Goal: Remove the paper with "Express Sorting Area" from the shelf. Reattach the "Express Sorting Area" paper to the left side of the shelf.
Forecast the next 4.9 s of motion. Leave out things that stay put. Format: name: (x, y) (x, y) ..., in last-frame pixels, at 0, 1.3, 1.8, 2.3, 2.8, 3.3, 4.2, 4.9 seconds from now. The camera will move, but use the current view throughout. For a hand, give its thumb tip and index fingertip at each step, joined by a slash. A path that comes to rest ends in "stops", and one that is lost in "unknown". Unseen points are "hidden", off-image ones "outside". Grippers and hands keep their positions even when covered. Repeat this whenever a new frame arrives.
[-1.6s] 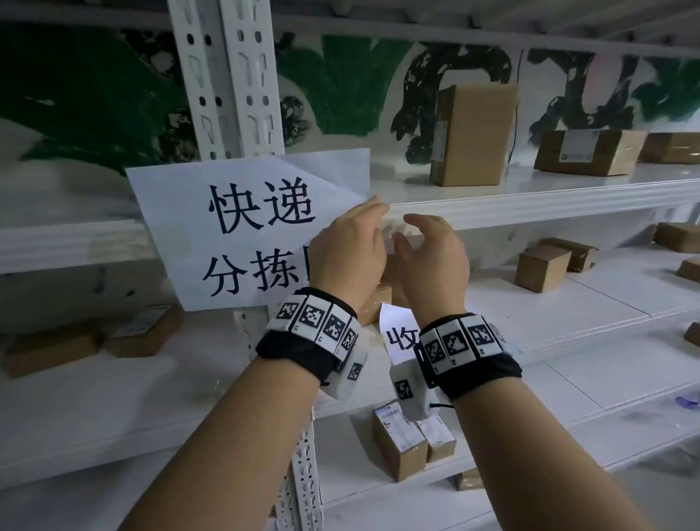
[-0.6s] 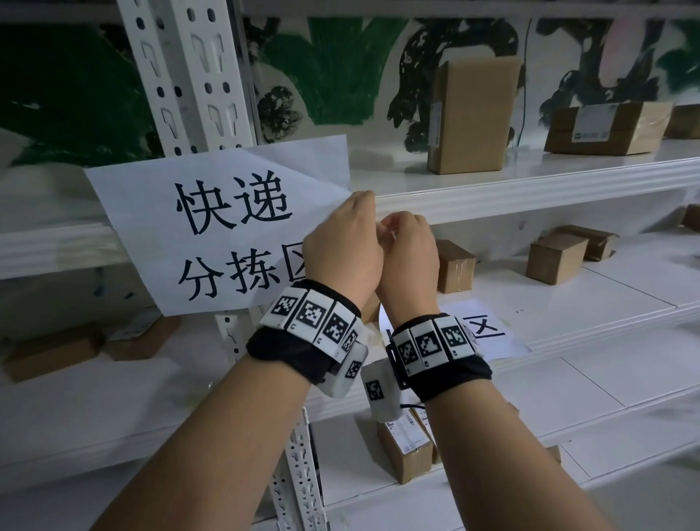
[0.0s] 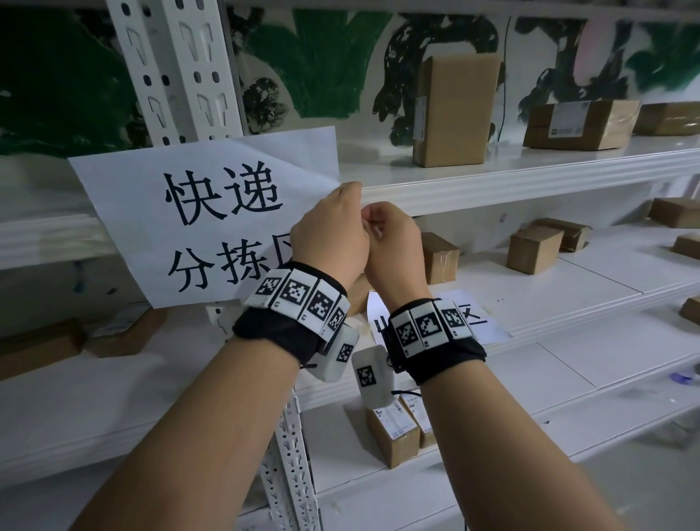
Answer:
white paper sign reading 快递分拣区 (Express Sorting Area): (219, 217) (188, 306) (160, 315) (155, 332) (139, 360) (122, 387) (55, 407) (74, 421)
left hand: (343, 218)/(355, 192) (144, 258)/(125, 224) (76, 277)/(74, 239) (48, 286)/(84, 241) (40, 299)/(61, 268) outside (3, 499)/(30, 484) (46, 448)/(70, 444)
right hand: (365, 220)/(360, 221) (210, 255)/(221, 257) (103, 259)/(158, 207) (86, 254)/(81, 230) (68, 275)/(48, 263) outside outside (88, 405)/(76, 400)

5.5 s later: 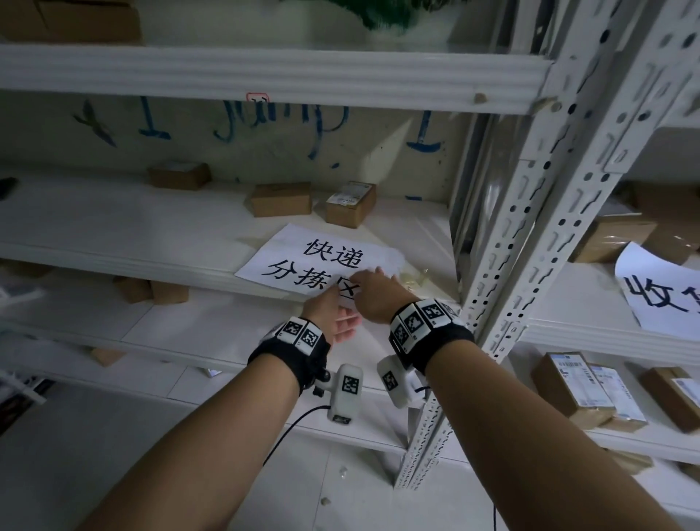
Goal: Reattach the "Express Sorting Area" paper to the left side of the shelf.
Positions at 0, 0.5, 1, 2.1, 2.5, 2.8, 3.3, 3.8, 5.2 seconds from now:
white paper sign reading 快递分拣区 (Express Sorting Area): (320, 265) (299, 262) stops
left hand: (339, 285)/(347, 299) (373, 244)/(387, 265) (567, 177)/(555, 179) (649, 133)/outside (694, 107)/(698, 114) (685, 101)/(693, 113) (591, 195)/(598, 187) (439, 286)/(441, 286) (544, 105)/(551, 89)
right hand: (363, 297)/(354, 283) (388, 260)/(380, 266) (583, 175)/(575, 146) outside outside/(685, 116) outside outside/(685, 113) outside/(670, 117) (561, 111)/(549, 100)

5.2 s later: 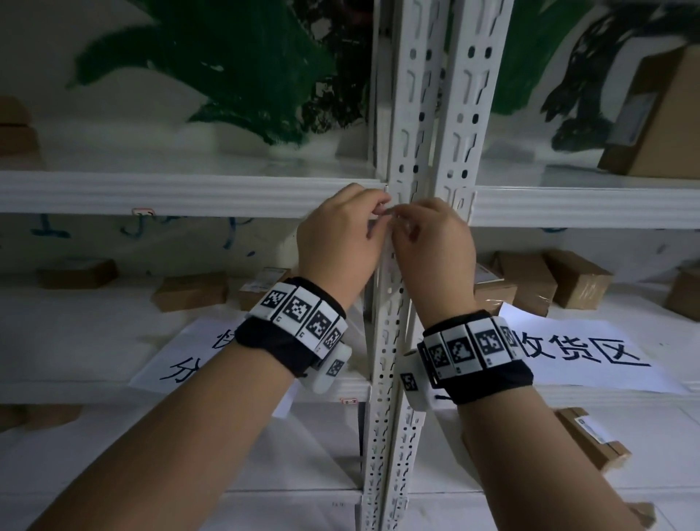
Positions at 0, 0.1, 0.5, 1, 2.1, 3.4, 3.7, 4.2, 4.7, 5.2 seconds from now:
left hand: (384, 216)/(386, 204) (379, 222)/(384, 209) (379, 216)/(380, 216) (377, 235)/(382, 237) (336, 361)/(344, 361) (310, 223)/(321, 191) (308, 225)/(318, 210) (310, 226)/(317, 215) (309, 226)/(316, 217) (312, 226)/(320, 225)
right hand: (399, 219)/(392, 209) (401, 216)/(392, 209) (405, 226)/(393, 215) (407, 232)/(393, 236) (386, 266)/(371, 258) (341, 216)/(340, 201) (342, 211)/(338, 208) (342, 216)/(341, 213) (341, 212)/(342, 210) (343, 238)/(351, 224)

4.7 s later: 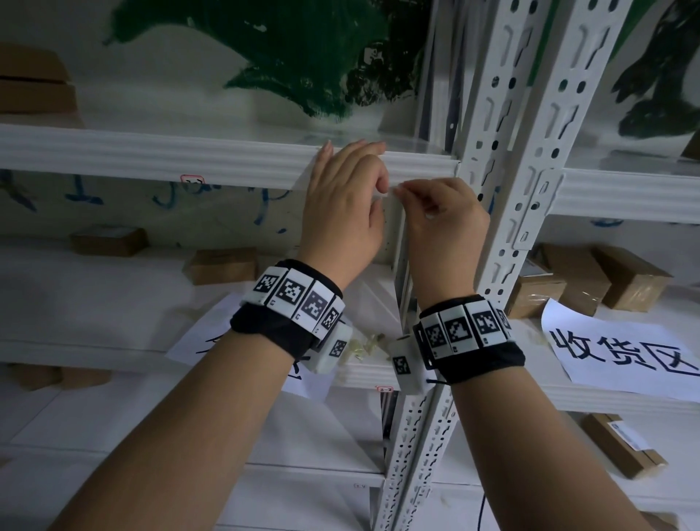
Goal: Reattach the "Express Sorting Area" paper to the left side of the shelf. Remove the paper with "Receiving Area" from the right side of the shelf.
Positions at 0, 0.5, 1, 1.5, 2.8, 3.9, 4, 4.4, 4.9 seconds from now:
left hand: (368, 204)/(379, 195) (371, 204)/(382, 203) (366, 209)/(378, 215) (374, 212)/(385, 218) (443, 342)/(465, 307) outside outside outside outside
right hand: (406, 190)/(406, 188) (406, 219)/(414, 204) (412, 195)/(405, 198) (387, 284)/(381, 273) (427, 356)/(424, 341) outside outside outside outside

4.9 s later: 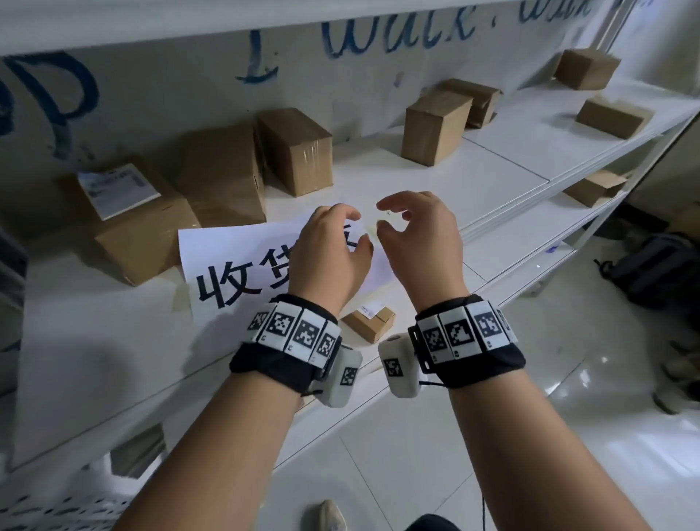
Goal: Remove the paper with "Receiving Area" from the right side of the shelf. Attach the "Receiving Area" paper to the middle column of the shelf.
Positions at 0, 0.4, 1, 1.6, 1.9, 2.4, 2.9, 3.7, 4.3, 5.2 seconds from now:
white paper sign reading 收货区 (Receiving Area): (276, 272) (276, 272) (286, 269) (287, 264) (284, 262) (279, 245) (256, 239) (206, 218) (150, 328) hidden
left hand: (362, 235)/(356, 214) (373, 248)/(362, 229) (366, 255)/(344, 233) (366, 254)/(343, 228) (353, 254)/(334, 229) (322, 259)/(301, 244) (227, 277)/(227, 290) (107, 267)/(120, 275) outside/(3, 348) unknown
right hand: (387, 223)/(380, 204) (394, 241)/(396, 226) (378, 225)/(374, 225) (371, 214)/(372, 224) (355, 221)/(362, 210) (346, 208)/(348, 208) (331, 198)/(337, 190) (322, 184)/(342, 188) (353, 274)/(353, 290) unknown

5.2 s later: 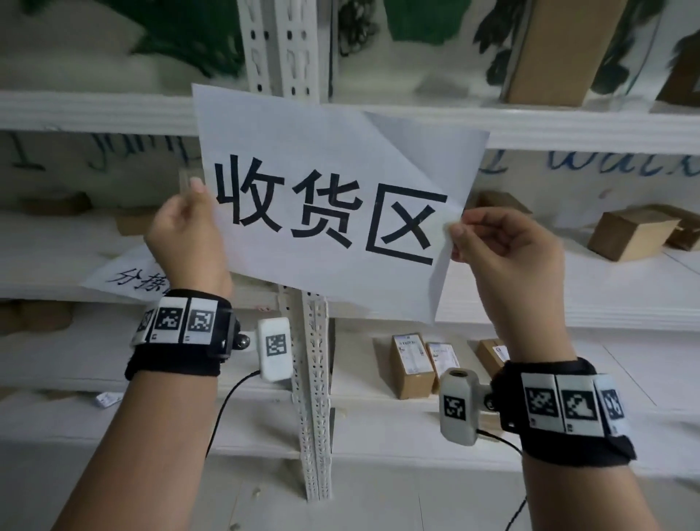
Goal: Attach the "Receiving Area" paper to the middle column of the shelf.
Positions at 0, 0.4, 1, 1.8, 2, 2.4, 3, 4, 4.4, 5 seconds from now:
white paper sign reading 收货区 (Receiving Area): (328, 204) (264, 154) (259, 133) (268, 126) (269, 126) (266, 124) (269, 120) stops
left hand: (205, 183)/(217, 207) (137, 140)/(158, 162) (146, 128)/(163, 151) (159, 119)/(173, 148) (161, 119)/(144, 137) (320, 145)/(328, 131) (355, 166)/(350, 120) (354, 169)/(343, 116) stops
right hand: (461, 229)/(467, 227) (385, 155)/(387, 159) (370, 128)/(371, 132) (371, 121)/(389, 114) (372, 126)/(390, 109) (370, 117)/(387, 114) (392, 122)/(389, 113) (390, 110)/(393, 112) (379, 112)/(392, 112) (369, 105)/(392, 110)

